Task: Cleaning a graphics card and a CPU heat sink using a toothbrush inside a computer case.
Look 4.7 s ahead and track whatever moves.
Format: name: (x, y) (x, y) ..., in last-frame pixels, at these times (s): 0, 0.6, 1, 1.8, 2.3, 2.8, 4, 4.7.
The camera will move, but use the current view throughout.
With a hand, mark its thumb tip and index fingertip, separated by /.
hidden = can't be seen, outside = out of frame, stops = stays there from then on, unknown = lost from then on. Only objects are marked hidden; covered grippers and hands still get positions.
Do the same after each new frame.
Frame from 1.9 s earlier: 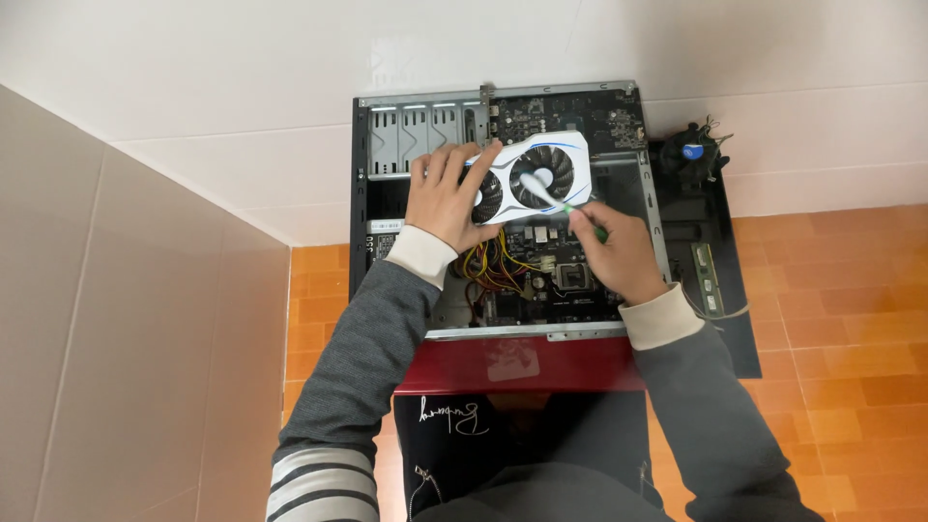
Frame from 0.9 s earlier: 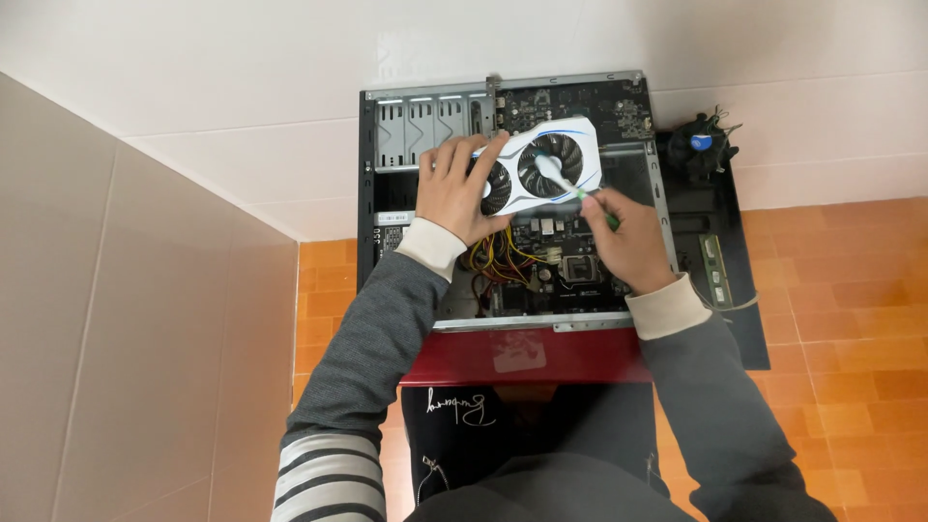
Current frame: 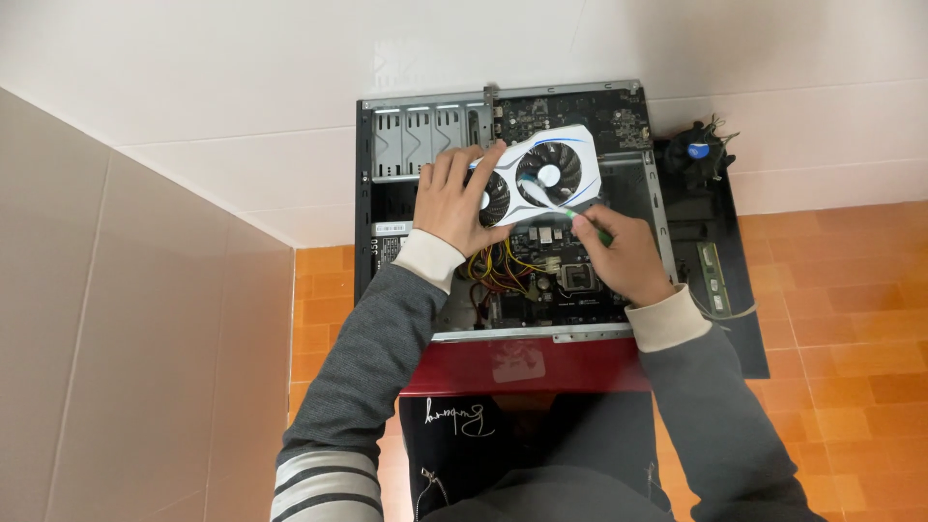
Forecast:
white dual-fan graphics card cooler: (521, 181) (521, 182) (521, 183) (521, 181) (527, 184) (547, 215) stops
green and white toothbrush: (567, 212) (579, 204) (571, 206) (581, 199) (637, 166) (620, 172) (607, 181) (592, 186)
left hand: (506, 225)/(502, 146) (507, 224)/(500, 145) (507, 224)/(501, 146) (506, 225)/(500, 144) (520, 233)/(506, 146) (534, 256)/(543, 195) (535, 248)/(536, 231) (528, 242)/(529, 193)
right hand: (579, 215)/(579, 240) (582, 215)/(582, 236) (581, 212)/(579, 234) (587, 207)/(583, 228) (632, 186)/(616, 207) (552, 240)/(590, 188) (556, 228)/(595, 207) (559, 226)/(590, 218)

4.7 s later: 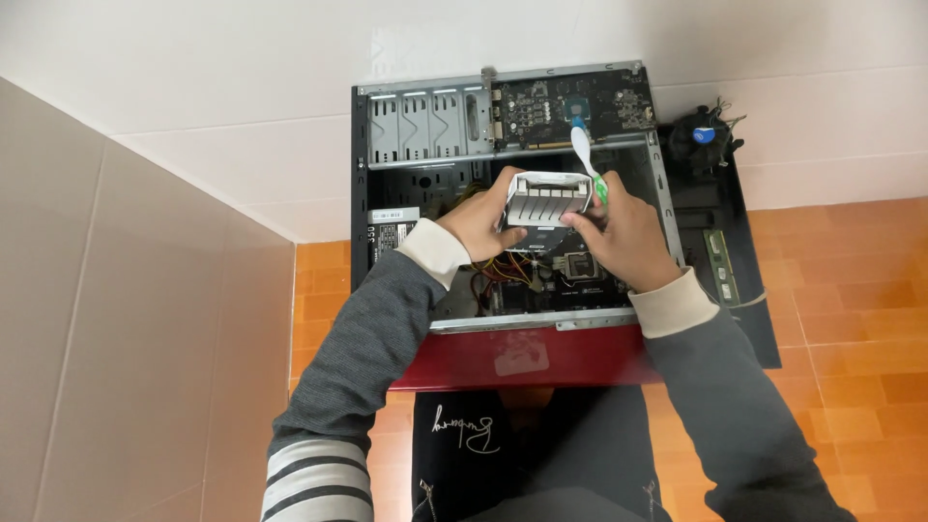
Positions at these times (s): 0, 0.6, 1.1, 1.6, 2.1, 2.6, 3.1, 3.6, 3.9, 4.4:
white dual-fan graphics card cooler: (545, 207) (533, 202) stops
green and white toothbrush: (594, 175) (588, 181) (572, 192) (568, 196) (564, 202) (560, 206) (564, 201) stops
left hand: (530, 233)/(531, 184) (528, 200)/(520, 168) (522, 195)/(516, 168) (521, 200)/(517, 173) stops
right hand: (562, 217)/(593, 208) (571, 208)/(590, 221) (572, 206)/(591, 236) stops

